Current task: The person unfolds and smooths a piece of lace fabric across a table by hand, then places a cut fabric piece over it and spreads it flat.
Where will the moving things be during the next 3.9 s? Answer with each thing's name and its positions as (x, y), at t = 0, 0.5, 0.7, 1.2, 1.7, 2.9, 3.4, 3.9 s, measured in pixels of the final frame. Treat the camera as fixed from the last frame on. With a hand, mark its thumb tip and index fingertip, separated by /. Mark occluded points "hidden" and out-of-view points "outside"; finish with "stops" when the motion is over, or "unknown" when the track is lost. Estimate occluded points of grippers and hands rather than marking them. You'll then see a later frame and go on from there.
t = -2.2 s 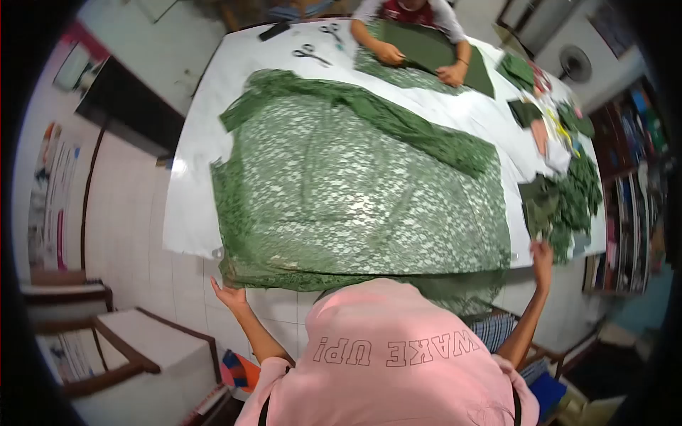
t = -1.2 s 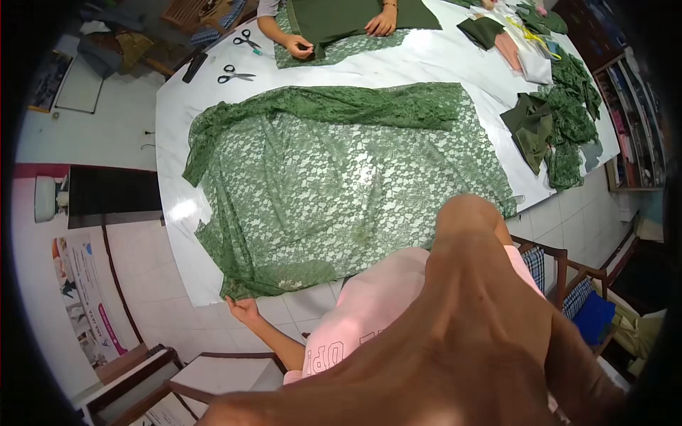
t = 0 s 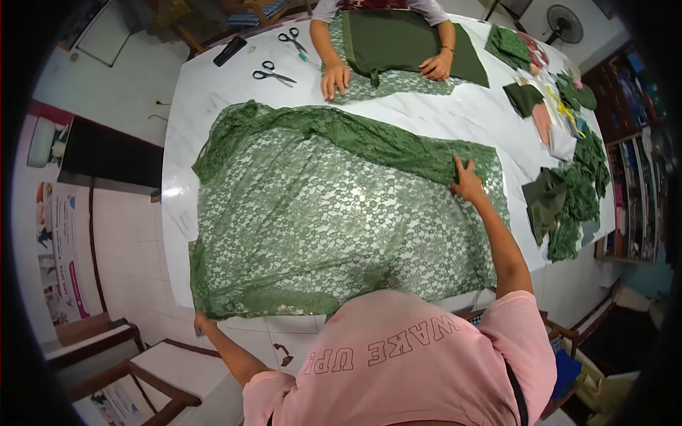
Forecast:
large green lace fabric: (346, 211) (352, 196) (352, 196) (363, 209) (361, 216) (358, 218) (348, 193) (347, 211)
left hand: (200, 303)/(202, 302) (250, 213)/(229, 208) (263, 240)/(249, 238) (255, 304)/(254, 306) (263, 244)/(252, 234) (228, 187)/(218, 182) (192, 159)/(192, 166) (238, 255)/(221, 253)
right hand: (457, 175)/(460, 168) (483, 118)/(492, 111) (488, 185)/(501, 183) (516, 257)/(520, 260) (473, 199)/(479, 184) (477, 149)/(482, 137) (494, 114)/(498, 117) (495, 200)/(506, 190)

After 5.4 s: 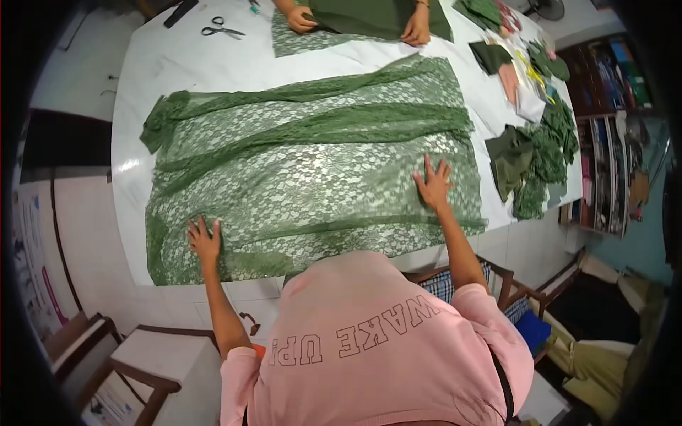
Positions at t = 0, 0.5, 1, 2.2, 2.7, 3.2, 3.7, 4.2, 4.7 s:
large green lace fabric: (314, 170) (319, 169) (297, 173) (294, 155) (262, 191) (244, 199) (264, 185) (283, 187) (295, 194)
left hand: (217, 221)/(199, 212) (203, 153)/(187, 144) (234, 218)/(213, 216) (168, 269)/(165, 274) (138, 278)/(141, 271) (92, 241)/(94, 234) (151, 245)/(137, 243) (215, 266)/(192, 248) unknown
right hand: (415, 175)/(429, 156) (402, 108)/(414, 97) (414, 171)/(429, 156) (386, 203)/(401, 186) (357, 215)/(369, 197) (358, 213)/(371, 196) (348, 220)/(362, 201) (329, 235)/(347, 220) unknown

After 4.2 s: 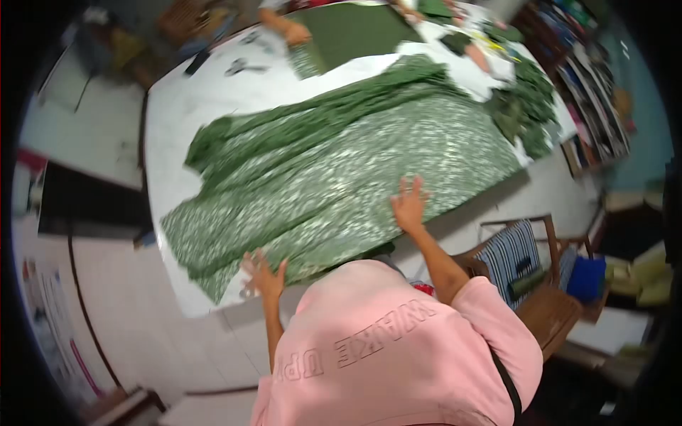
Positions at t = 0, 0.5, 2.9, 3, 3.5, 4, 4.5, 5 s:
large green lace fabric: (341, 170) (357, 165) (357, 165) (357, 165) (361, 158) (367, 144) (380, 141) (387, 154)

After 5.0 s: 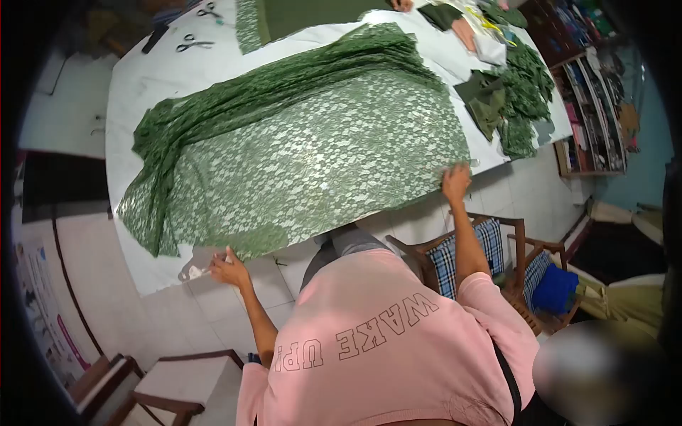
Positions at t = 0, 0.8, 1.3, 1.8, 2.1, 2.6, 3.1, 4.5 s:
large green lace fabric: (304, 144) (329, 149) (341, 136) (323, 113) (314, 114) (326, 129) (305, 139) (330, 127)
left hand: (229, 248)/(214, 256) (258, 283)/(251, 278) (234, 274)/(221, 264) (205, 187)/(200, 184) (224, 229)/(230, 239) (227, 247)/(229, 250) (216, 257)/(209, 264) unknown
right hand: (446, 168)/(457, 160) (484, 181)/(482, 180) (488, 139)/(489, 136) (459, 92)/(463, 92) (470, 132)/(473, 140) (467, 135)/(470, 143) (448, 121)/(458, 110) (425, 106)/(434, 92)

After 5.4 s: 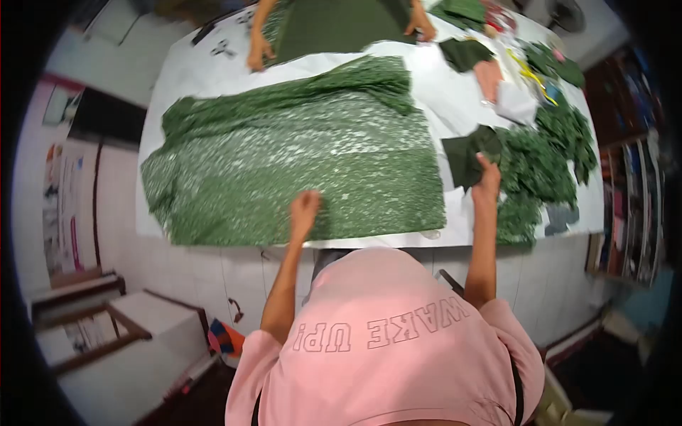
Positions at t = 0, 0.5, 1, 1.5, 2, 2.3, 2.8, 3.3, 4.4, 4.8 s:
olive green cut fabric piece: (472, 154) (372, 220) (256, 215) (273, 208) (218, 216) (227, 213) (288, 210) (295, 206) (474, 160) (475, 158)
left hand: (316, 194)/(317, 196) (373, 198)/(386, 191) (182, 209)/(202, 172) (214, 219)/(225, 213) (265, 217)/(266, 197) (269, 230)/(273, 215) (237, 219)/(231, 209) (242, 218)/(224, 211) (210, 187)/(205, 179) (210, 190)/(206, 183)
right hand: (479, 155)/(480, 154) (375, 278)/(358, 256) (410, 230)/(406, 221) (376, 186)/(368, 177) (267, 204)/(262, 199) (305, 219)/(297, 218) (418, 214)/(412, 207) (398, 194)/(403, 191) (460, 168)/(472, 170) (420, 148)/(430, 139)

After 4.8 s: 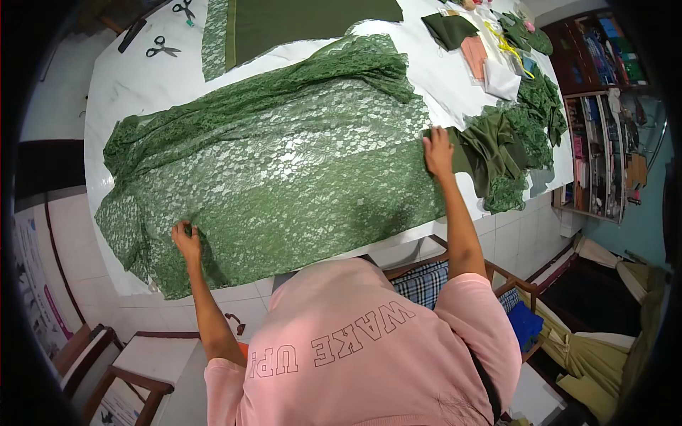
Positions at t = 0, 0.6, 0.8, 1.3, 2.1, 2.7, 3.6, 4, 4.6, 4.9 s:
large green lace fabric: (277, 170) (262, 178) (264, 173) (263, 175) (256, 181) (255, 183) (238, 184) (244, 184) (213, 188) (208, 195)
left hand: (192, 228)/(185, 222) (191, 224)/(185, 216) (194, 225)/(189, 217) (193, 222)/(190, 220) (197, 222)/(192, 215) (181, 228)/(179, 228) (203, 281)/(193, 294) (204, 273)/(202, 277) (162, 276)/(161, 278) (149, 290)/(145, 289)
right hand: (427, 139)/(436, 128) (424, 144)/(423, 136) (431, 146)/(431, 141) (430, 147)/(430, 143) (442, 149)/(440, 149) (448, 147)/(446, 146) (457, 167)/(470, 156) (407, 186)/(414, 167) (359, 191)/(372, 172) (299, 209)/(311, 190)

